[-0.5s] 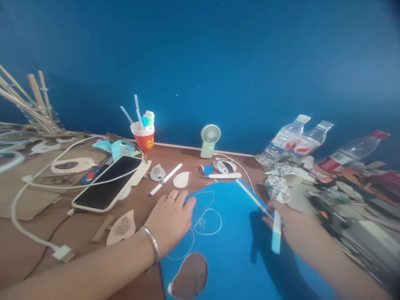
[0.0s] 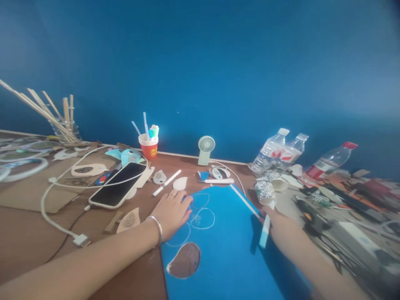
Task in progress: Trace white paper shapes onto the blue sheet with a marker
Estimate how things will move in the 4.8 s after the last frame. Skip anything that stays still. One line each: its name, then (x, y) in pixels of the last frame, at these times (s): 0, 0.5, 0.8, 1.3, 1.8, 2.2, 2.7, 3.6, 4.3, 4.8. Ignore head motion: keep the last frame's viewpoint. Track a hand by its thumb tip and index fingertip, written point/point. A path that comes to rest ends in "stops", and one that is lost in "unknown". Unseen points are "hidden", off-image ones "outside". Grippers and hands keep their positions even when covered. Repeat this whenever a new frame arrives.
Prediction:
white marker with light blue cap: (260, 229) (258, 232) (254, 193) (226, 193) (227, 194) stops
blue sheet: (219, 246) (207, 237) (204, 233) (201, 224) stops
left hand: (190, 209)/(191, 204) (187, 196)/(190, 192) (188, 201)/(193, 195) stops

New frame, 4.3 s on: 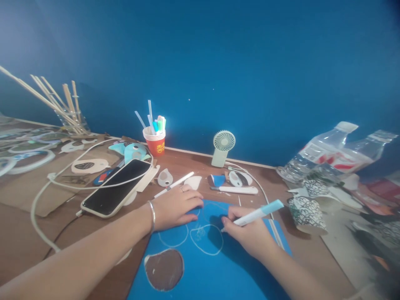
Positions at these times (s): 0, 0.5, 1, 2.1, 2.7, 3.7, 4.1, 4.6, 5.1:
white marker with light blue cap: (253, 216) (253, 217) (254, 220) (293, 213) stops
left hand: (197, 219)/(203, 207) (197, 219)/(202, 208) (197, 220)/(203, 208) (165, 172)/(175, 161) (150, 170)/(160, 161) (156, 173)/(167, 167) (158, 175)/(169, 169) (159, 176)/(169, 172) (163, 184)/(168, 183)
right hand: (225, 220)/(238, 229) (226, 224)/(240, 233) (225, 227)/(239, 237) (261, 196)/(265, 213) (259, 197)/(261, 212) (260, 197)/(264, 215) (260, 197)/(264, 215) (262, 195)/(267, 215) (259, 195)/(264, 212)

